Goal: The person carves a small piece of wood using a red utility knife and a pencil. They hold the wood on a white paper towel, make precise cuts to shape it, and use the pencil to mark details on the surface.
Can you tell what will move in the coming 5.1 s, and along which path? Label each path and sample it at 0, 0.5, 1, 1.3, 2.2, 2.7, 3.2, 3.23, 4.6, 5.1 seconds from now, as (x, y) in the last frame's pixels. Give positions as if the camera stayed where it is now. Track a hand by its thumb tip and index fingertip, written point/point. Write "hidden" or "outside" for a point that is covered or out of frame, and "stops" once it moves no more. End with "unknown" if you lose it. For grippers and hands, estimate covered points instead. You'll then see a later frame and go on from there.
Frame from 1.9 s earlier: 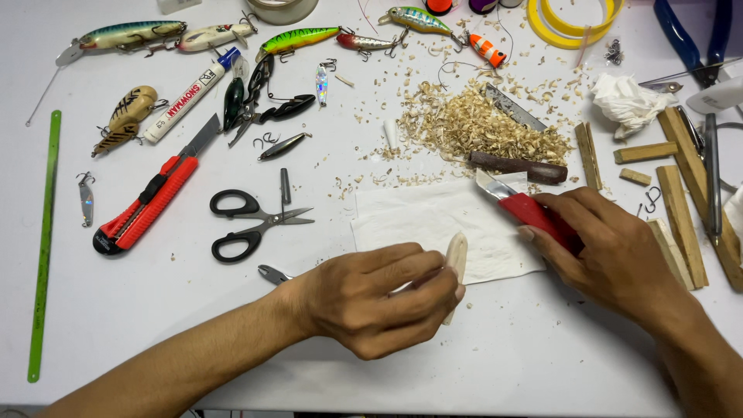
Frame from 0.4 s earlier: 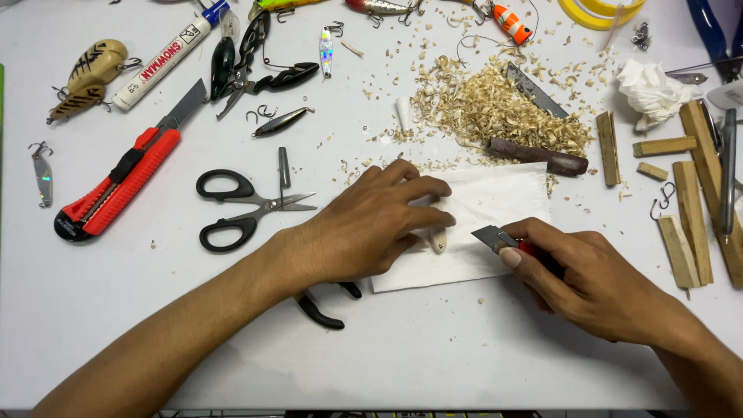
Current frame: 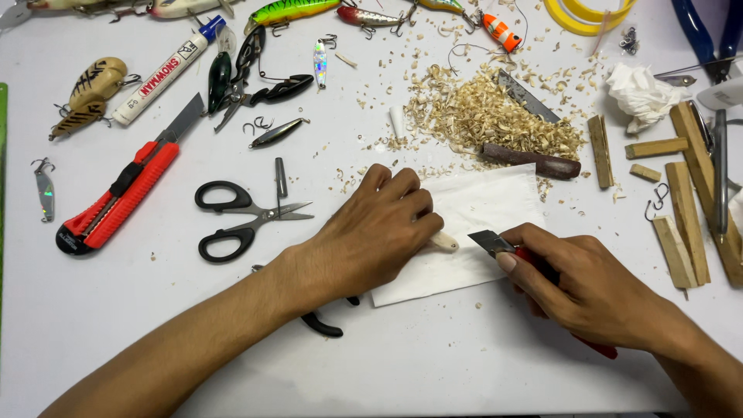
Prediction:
dark red utility knife with metal tip: (532, 261) (495, 252) (485, 253) (483, 253) (555, 269) stops
left hand: (415, 223)/(416, 232) (424, 250)/(421, 238) stops
right hand: (504, 264)/(508, 272) (500, 269)/(478, 237) (511, 272)/(467, 227) (511, 271)/(467, 226) (516, 276)/(467, 225) (519, 277)/(471, 226) (523, 273)/(471, 226) (522, 273)/(472, 226) (512, 276)/(469, 226) (514, 278)/(468, 226)

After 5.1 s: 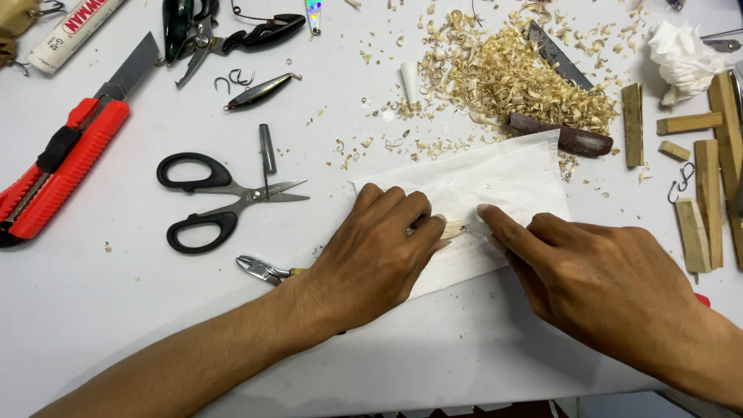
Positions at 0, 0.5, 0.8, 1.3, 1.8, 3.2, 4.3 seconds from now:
small carved wooden lure body: (448, 230) (448, 231) (454, 233) (464, 242) (441, 256) (427, 239) (426, 239)
dark red utility knife with metal tip: (586, 266) (598, 269) (599, 270) (504, 246) (602, 269) (568, 285) (573, 290)
white paper towel sheet: (466, 209) (466, 209) (470, 219) stops
left hand: (442, 234)/(428, 234) (439, 231)/(426, 236) (408, 229)/(430, 232) (406, 232)/(430, 242) (416, 238)/(422, 253) (426, 252)/(432, 245) (421, 249)/(426, 247)
right hand: (534, 267)/(487, 209) (539, 265)/(491, 207) (543, 271)/(499, 212) (534, 274)/(528, 246) (523, 273)/(510, 248) (511, 288)/(465, 240) (515, 297)/(460, 241)

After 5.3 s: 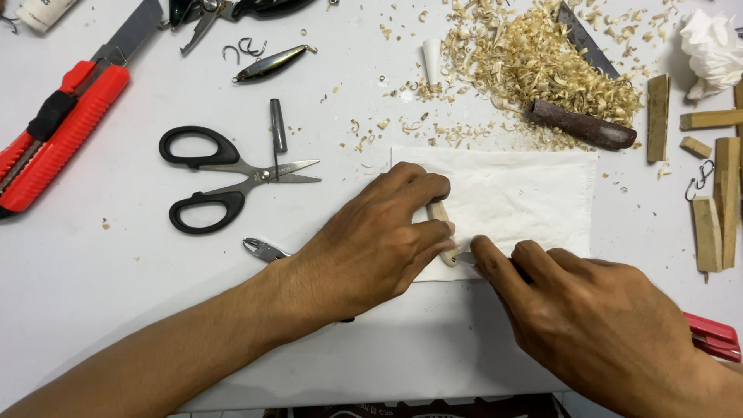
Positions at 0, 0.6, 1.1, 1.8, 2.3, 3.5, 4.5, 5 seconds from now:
dark red utility knife with metal tip: (598, 297) (599, 299) (585, 303) (586, 297) (593, 296) (604, 303) (608, 307) (496, 264)
right hand: (533, 291)/(483, 238) (537, 293)/(484, 237) (536, 286)/(484, 237) (533, 291)/(482, 238) (538, 292)/(491, 236) (539, 289)/(484, 235) (539, 277)/(528, 268) (527, 296)/(498, 250)

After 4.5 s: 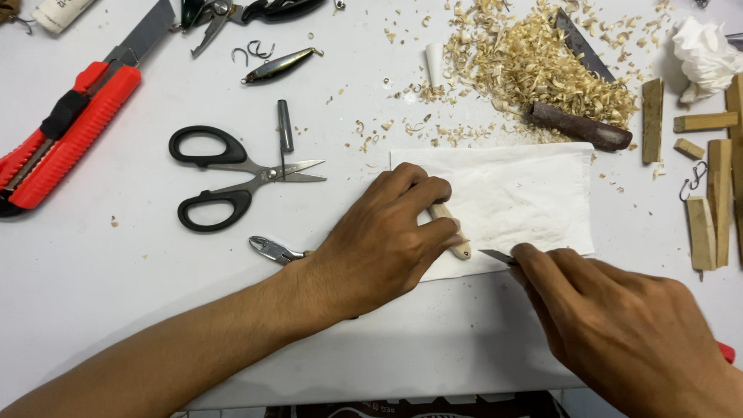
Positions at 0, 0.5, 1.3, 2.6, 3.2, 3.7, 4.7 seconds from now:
dark red utility knife with metal tip: (606, 303) (496, 263) (492, 259) (492, 258) (490, 257) (607, 303) (532, 239)
right hand: (538, 275)/(528, 266) (526, 294)/(498, 249) (533, 292)/(498, 249) (542, 284)/(501, 248) (543, 285)/(501, 251) (545, 287)/(496, 247) (565, 259)/(532, 216)

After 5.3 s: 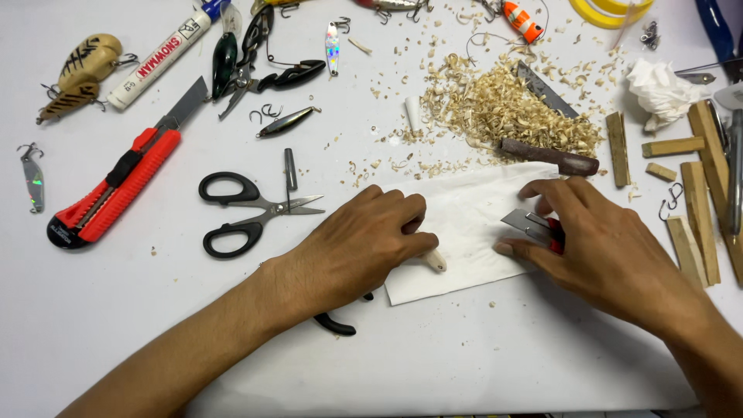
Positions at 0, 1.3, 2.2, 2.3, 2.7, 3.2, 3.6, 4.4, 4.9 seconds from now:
small carved wooden lure body: (432, 257) (424, 257) (477, 248) (474, 253) (471, 265) (462, 265) stops
dark red utility knife with metal tip: (550, 233) (546, 252) (554, 252) (546, 259) (522, 257) (572, 247) (568, 246) (571, 247) (575, 250)
white paper towel sheet: (471, 232) (457, 250) (454, 242) stops
left hand: (404, 234)/(417, 246) (405, 248)/(426, 248) (457, 272)/(441, 235) (452, 267)/(440, 246) (449, 277)/(440, 260) (453, 275)/(441, 261) (453, 275)/(440, 264) stops
right hand: (505, 248)/(530, 205) (501, 262)/(510, 226) (511, 257)/(520, 254) (508, 264)/(524, 263) (522, 266)/(505, 245) (495, 261)/(484, 242) stops

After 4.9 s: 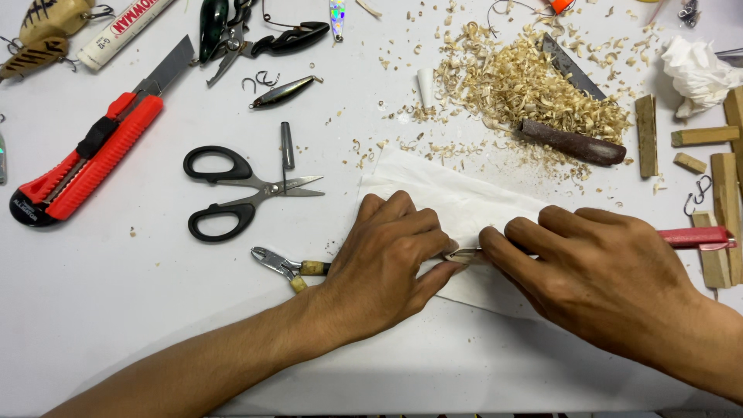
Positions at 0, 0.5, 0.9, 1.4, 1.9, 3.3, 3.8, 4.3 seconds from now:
dark red utility knife with metal tip: (598, 244) (611, 250) (615, 246) (637, 226) (636, 219) (642, 212) (624, 205) (650, 210)
right hand: (508, 252)/(493, 236) (523, 260)/(488, 233) (532, 246)/(505, 236) (516, 253)/(480, 246) (515, 252)/(481, 245) (514, 248)/(488, 240) (522, 240)/(483, 238) (547, 240)/(504, 228)

